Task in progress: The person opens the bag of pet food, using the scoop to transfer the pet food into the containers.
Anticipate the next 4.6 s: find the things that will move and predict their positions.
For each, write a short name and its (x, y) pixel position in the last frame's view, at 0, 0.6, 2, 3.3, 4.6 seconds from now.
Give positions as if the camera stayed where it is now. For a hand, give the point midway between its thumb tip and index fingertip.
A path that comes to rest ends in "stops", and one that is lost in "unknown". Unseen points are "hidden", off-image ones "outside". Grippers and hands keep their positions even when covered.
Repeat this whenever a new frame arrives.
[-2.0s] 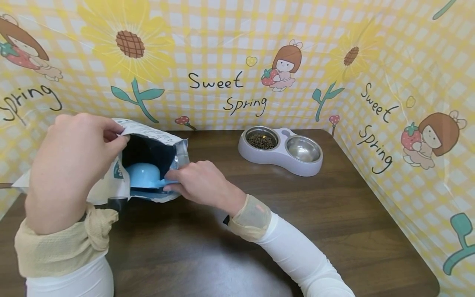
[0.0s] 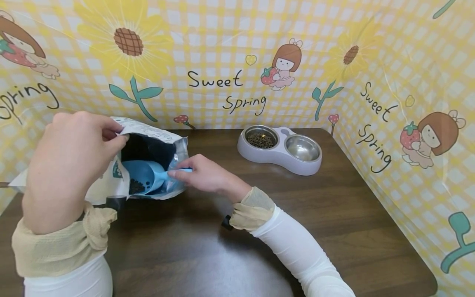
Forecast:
light blue plastic scoop: (150, 177) (150, 174) (160, 162) (203, 155) (249, 121)
right hand: (169, 179) (171, 175) (192, 157) (237, 146) (277, 127)

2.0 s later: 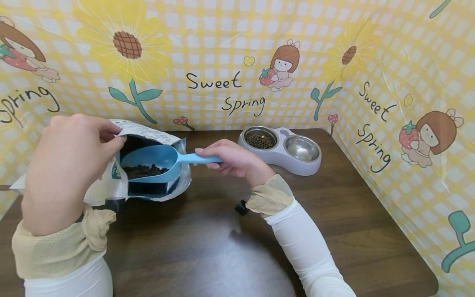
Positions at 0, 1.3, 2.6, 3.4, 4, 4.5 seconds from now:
light blue plastic scoop: (159, 163) (202, 156) (248, 122) (301, 119) (320, 136) (318, 143)
right hand: (191, 158) (235, 147) (276, 127) (319, 131) (337, 146) (332, 150)

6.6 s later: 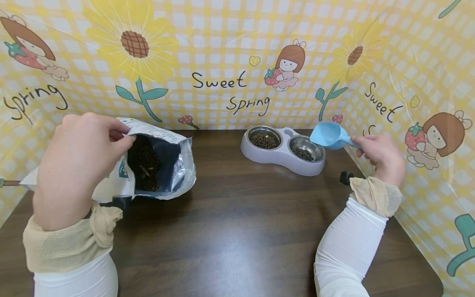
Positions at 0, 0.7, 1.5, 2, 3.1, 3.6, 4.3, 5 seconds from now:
light blue plastic scoop: (332, 136) (307, 116) (209, 158) (166, 170) (148, 163) (149, 164) (153, 174) (156, 175)
right hand: (343, 147) (330, 126) (243, 150) (189, 168) (160, 175) (160, 178) (165, 180) (174, 179)

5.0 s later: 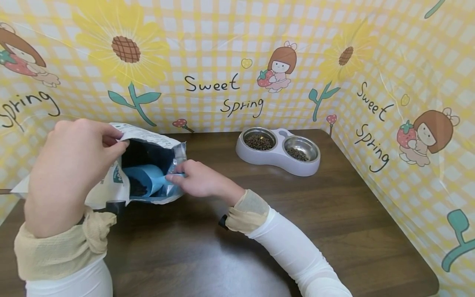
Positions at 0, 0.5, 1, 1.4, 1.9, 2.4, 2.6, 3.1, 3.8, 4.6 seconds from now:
light blue plastic scoop: (149, 179) (150, 181) (149, 179) (148, 176) (149, 173) (151, 170) (152, 168) (158, 167) (163, 166) (193, 158)
right hand: (168, 182) (166, 183) (167, 178) (170, 175) (175, 170) (179, 166) (181, 165) (191, 162) (198, 160) (228, 151)

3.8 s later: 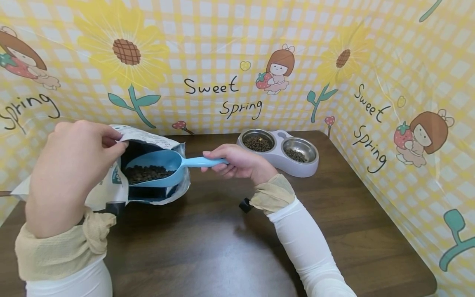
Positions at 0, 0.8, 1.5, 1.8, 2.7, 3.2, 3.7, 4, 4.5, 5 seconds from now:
light blue plastic scoop: (163, 167) (192, 159) (228, 141) (241, 133) (298, 124) (316, 132) (318, 141) (317, 146) stops
right hand: (198, 161) (227, 152) (259, 139) (271, 135) (319, 137) (333, 146) (334, 152) (332, 155) (328, 155) (327, 155)

